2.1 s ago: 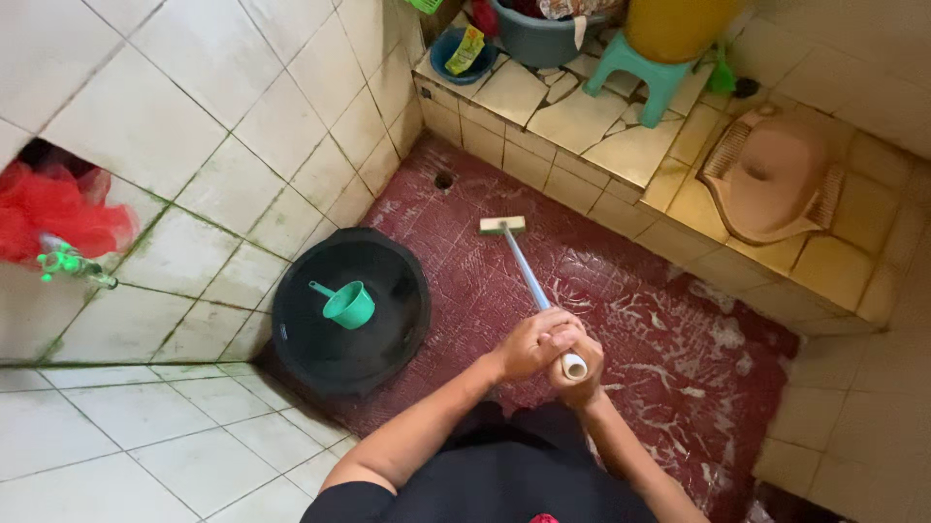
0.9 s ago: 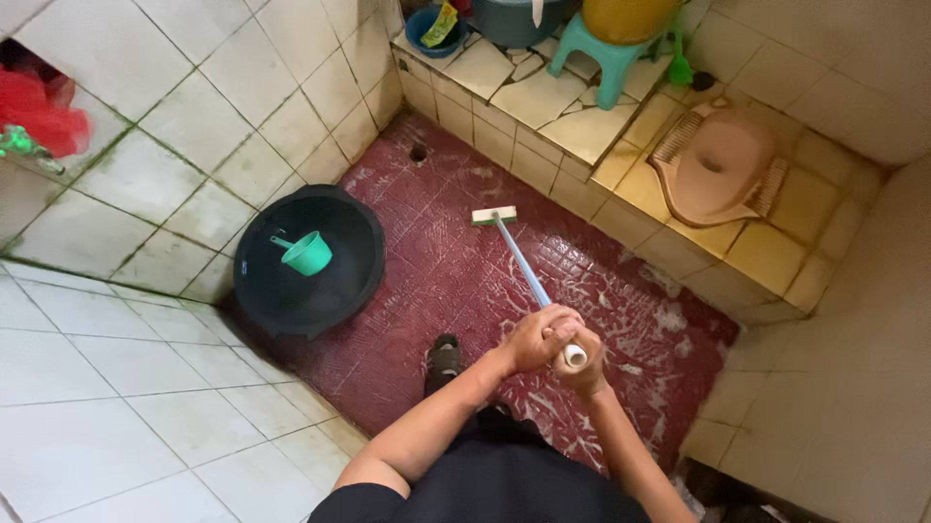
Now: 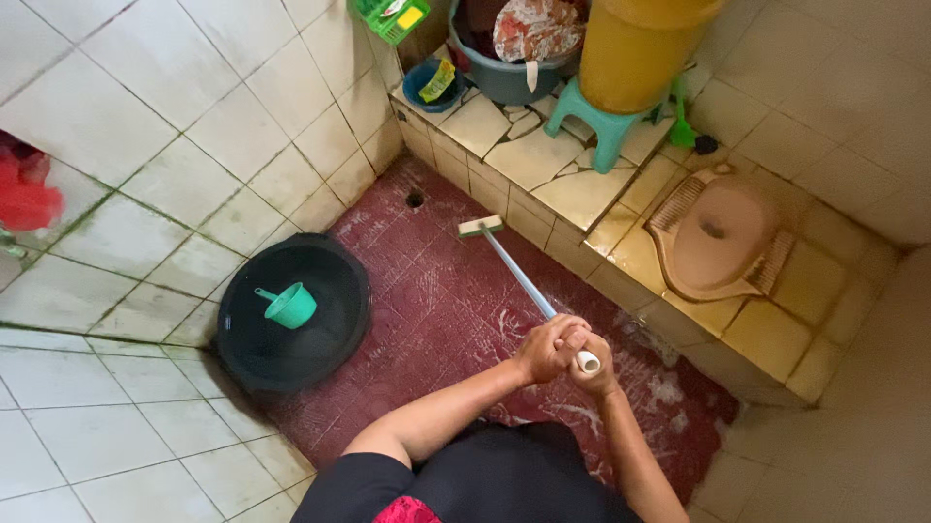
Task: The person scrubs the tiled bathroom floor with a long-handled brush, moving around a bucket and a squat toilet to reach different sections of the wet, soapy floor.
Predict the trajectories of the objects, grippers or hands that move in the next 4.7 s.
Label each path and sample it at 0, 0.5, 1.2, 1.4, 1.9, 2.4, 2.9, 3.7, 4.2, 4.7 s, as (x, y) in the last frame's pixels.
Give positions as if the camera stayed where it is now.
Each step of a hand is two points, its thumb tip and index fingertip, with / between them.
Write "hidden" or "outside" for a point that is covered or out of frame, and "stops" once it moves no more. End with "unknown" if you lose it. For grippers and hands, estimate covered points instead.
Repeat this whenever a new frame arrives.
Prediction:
long-handled scrub brush: (525, 283) (575, 276) (572, 270) (553, 255) (552, 257) (553, 257) (557, 263) (572, 283) stops
left hand: (582, 336)/(584, 325) (641, 317)/(636, 306) (631, 293)/(627, 295) (615, 283)/(608, 280) (619, 288)/(610, 287) (616, 287)/(610, 281) (619, 292)/(614, 291) (623, 318)/(622, 314) (623, 306)/(624, 302) (632, 316)/(627, 310)
right hand: (565, 347)/(565, 346) (623, 333)/(622, 328) (614, 313)/(605, 306) (600, 304)/(592, 296) (598, 308)/(595, 304) (593, 310)/(589, 304) (593, 312)/(591, 308) (601, 336)/(602, 334) (601, 325)/(601, 321) (616, 337)/(611, 329)

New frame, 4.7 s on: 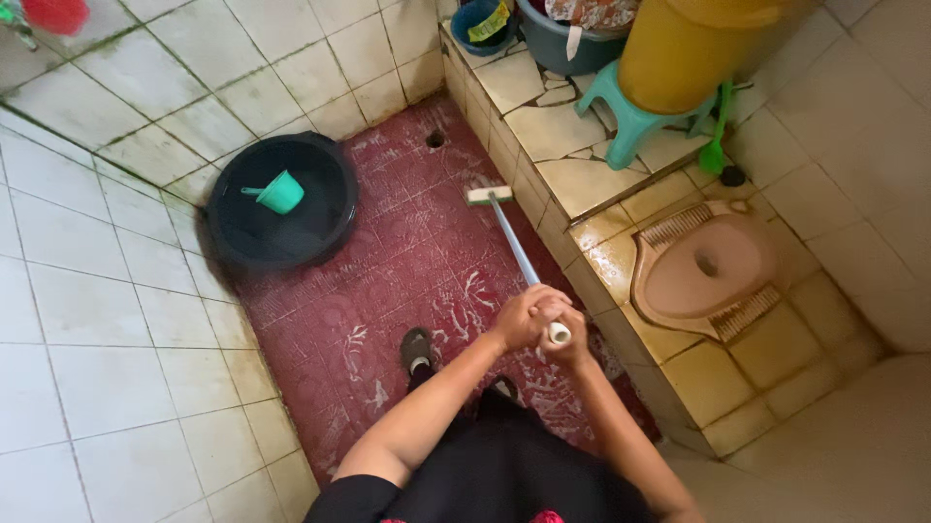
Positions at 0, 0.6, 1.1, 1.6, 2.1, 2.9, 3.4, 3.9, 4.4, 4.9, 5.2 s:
long-handled scrub brush: (519, 254) (540, 291) (524, 327) (519, 332) (515, 304) (508, 258) (471, 210) (434, 167) (414, 146) (414, 155) (413, 172)
left hand: (558, 307)/(563, 303) (591, 351)/(594, 342) (570, 400)/(575, 384) (565, 399)/(569, 390) (563, 367)/(565, 361) (542, 308)/(546, 310) (503, 256)/(509, 256) (452, 209)/(459, 213) (434, 183)/(443, 190) (430, 194)/(440, 208) (425, 216)/(442, 224)
right hand: (543, 325)/(540, 315) (573, 361)/(569, 360) (549, 399)/(548, 395) (538, 398)/(539, 400) (533, 366)/(536, 371) (529, 329)/(527, 318) (490, 279)/(492, 271) (448, 237)/(451, 229) (429, 216)/(431, 209) (416, 222)/(419, 216) (421, 240)/(423, 236)

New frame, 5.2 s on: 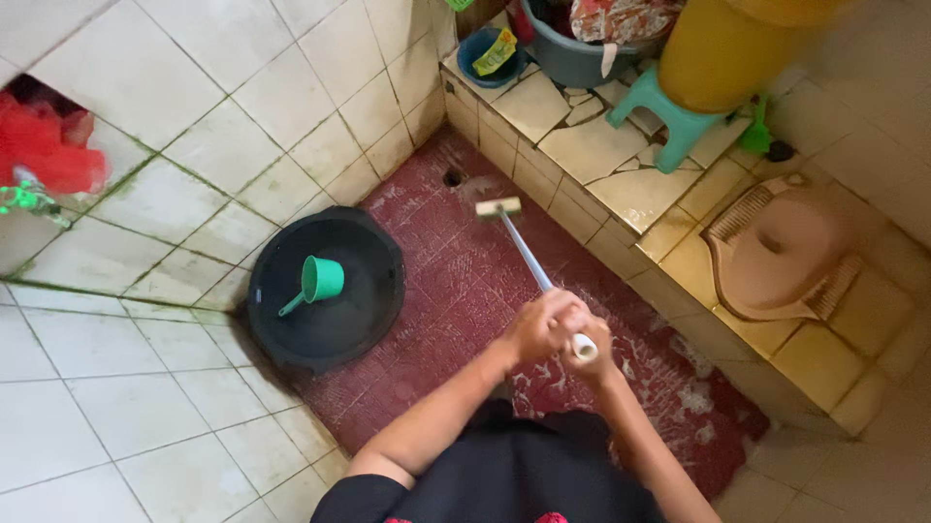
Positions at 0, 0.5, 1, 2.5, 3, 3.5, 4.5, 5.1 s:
long-handled scrub brush: (532, 266) (558, 288) (593, 373) (474, 473) (440, 467) (435, 473) (475, 479) (472, 514)
left hand: (578, 316)/(579, 313) (608, 343)/(604, 340) (656, 457)/(643, 450) outside outside/(494, 517) outside outside outside
right hand: (558, 333)/(559, 328) (583, 348)/(585, 346) (627, 457)/(622, 445) outside/(514, 521) outside/(483, 514) outside/(481, 518) (524, 521)/(526, 519) outside

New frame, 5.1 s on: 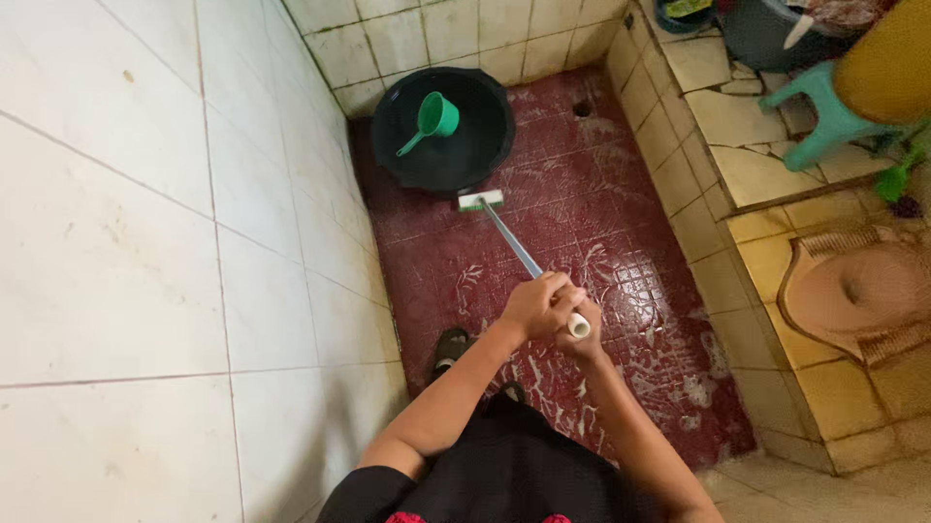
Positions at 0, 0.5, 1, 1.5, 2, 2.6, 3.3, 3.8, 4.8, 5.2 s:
long-handled scrub brush: (522, 254) (491, 271) (435, 262) (385, 235) (354, 190) (338, 188) (379, 239) (420, 275) (427, 329) (425, 392)
left hand: (581, 294)/(567, 297) (558, 308)/(543, 315) (496, 291)/(489, 298) (428, 263)/(436, 266) (376, 205)/(395, 209) (368, 191)/(383, 193) (429, 261)/(441, 262) (480, 300)/(490, 295) (489, 358)/(497, 350) (491, 427)/(500, 418)
right hand: (558, 308)/(557, 309) (539, 322)/(537, 317) (487, 312)/(485, 308) (425, 287)/(426, 283) (376, 222)/(375, 216) (366, 213)/(362, 206) (413, 282)/(406, 272) (457, 322)/(456, 310) (461, 380)/(462, 367) (466, 433)/(466, 428)

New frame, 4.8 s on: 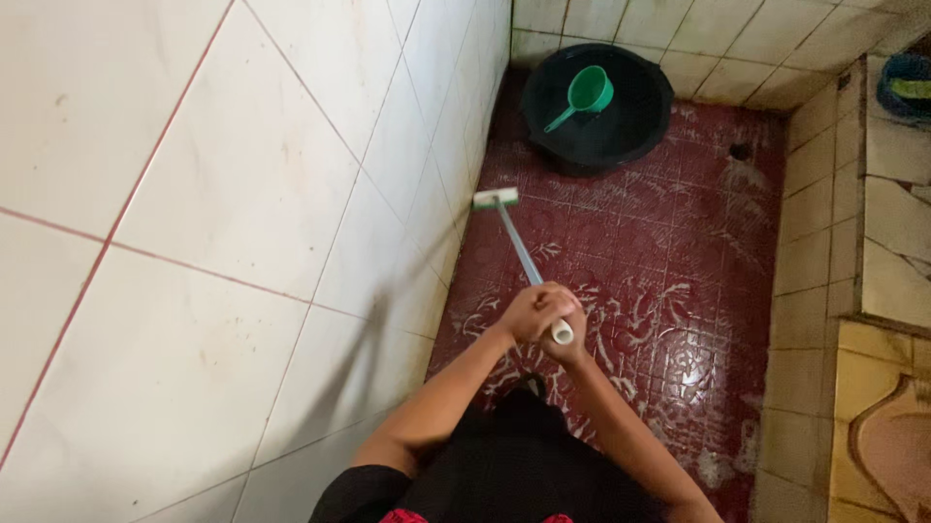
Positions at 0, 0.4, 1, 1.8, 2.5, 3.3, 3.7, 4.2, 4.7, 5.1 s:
long-handled scrub brush: (525, 257) (500, 305) (473, 357) (467, 336) (458, 364) (452, 354) (460, 380) (456, 398) (458, 395) (461, 347)
left hand: (570, 309)/(576, 309) (546, 363)/(554, 364) (513, 415)/(524, 409) (499, 378)/(508, 389) (460, 448)/(506, 399) (478, 413)/(469, 407) (504, 442)/(504, 434) (493, 460)/(497, 451) (496, 448)/(511, 453) (476, 398)/(494, 404)
right hand: (531, 317)/(537, 306) (515, 361)/(518, 356) (495, 408)/(499, 398) (475, 395)/(486, 385) (489, 415)/(484, 418) (478, 392)/(467, 405) (502, 433)/(488, 445) (508, 447)/(488, 448) (501, 452)/(486, 463) (486, 412)/(479, 380)

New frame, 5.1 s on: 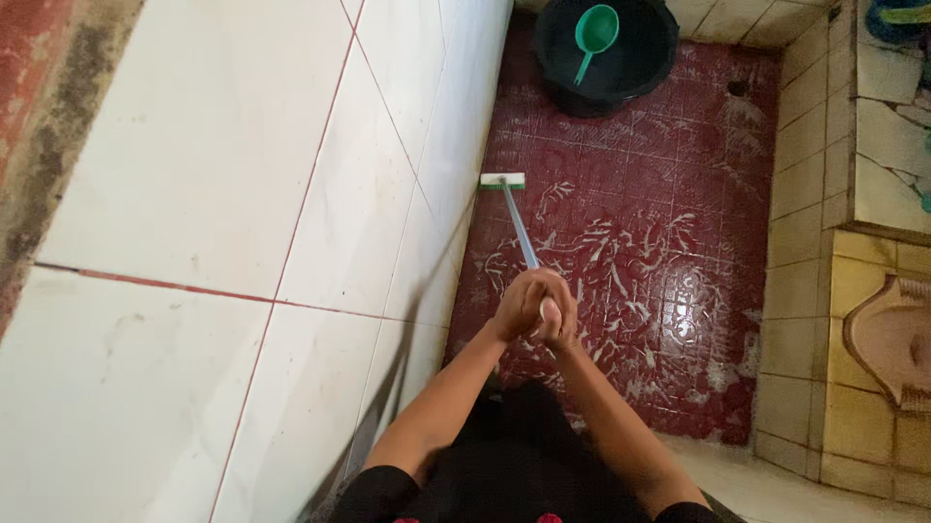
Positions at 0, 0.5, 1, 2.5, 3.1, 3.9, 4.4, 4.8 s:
long-handled scrub brush: (525, 243) (535, 260) (550, 292) (563, 407) (557, 395) (547, 382) (520, 287) (508, 323)
left hand: (546, 281)/(556, 294) (559, 304)/(582, 311) (595, 326)/(611, 338) (604, 441)/(616, 461) (597, 432)/(607, 439) (595, 410)/(597, 417) (551, 333)/(549, 324) (532, 348)/(543, 353)
right hand: (551, 299)/(539, 277) (572, 315)/(553, 290) (613, 349)/(590, 319) (610, 478)/(583, 454) (598, 453)/(583, 429) (586, 447)/(560, 424) (538, 355)/(528, 328) (519, 369)/(504, 343)

